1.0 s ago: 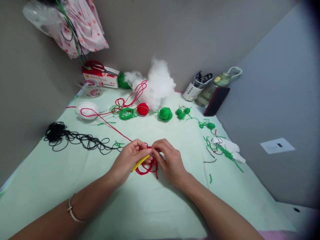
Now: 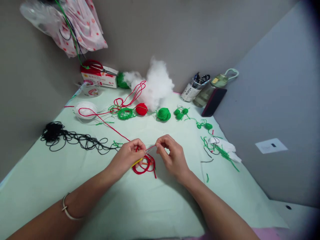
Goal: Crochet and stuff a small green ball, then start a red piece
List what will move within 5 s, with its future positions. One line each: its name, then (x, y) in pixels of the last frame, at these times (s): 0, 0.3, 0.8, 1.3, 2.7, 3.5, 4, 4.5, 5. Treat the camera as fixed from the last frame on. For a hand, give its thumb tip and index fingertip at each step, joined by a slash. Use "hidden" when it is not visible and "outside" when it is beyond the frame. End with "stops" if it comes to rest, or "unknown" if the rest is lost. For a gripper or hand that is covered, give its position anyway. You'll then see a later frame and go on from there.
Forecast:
yellow crochet hook: (137, 162) (127, 154) (127, 157) (127, 154) (137, 160) (186, 175) (206, 184) (208, 195) (213, 212)
small red crochet piece with yarn: (145, 153) (135, 141) (135, 142) (134, 140) (142, 144) (170, 187) (167, 182) (178, 187) (178, 201)
orange thread snips: hidden (139, 162) (147, 146) (166, 136) (174, 128) stops
left hand: (147, 153)/(143, 152) (136, 138)/(132, 139) (138, 139)/(134, 139) (137, 138)/(133, 139) (141, 145)/(139, 143) (173, 189)/(166, 190) (171, 186)/(162, 189) (169, 189)/(161, 195) (95, 143)/(94, 140)
right hand: (159, 144)/(159, 149) (151, 161)/(147, 159) (156, 154)/(154, 151) (171, 138)/(164, 142) (155, 159)/(142, 154) (180, 175)/(180, 185) (205, 180)/(185, 177) (180, 190)/(182, 184) (180, 203)/(187, 205)

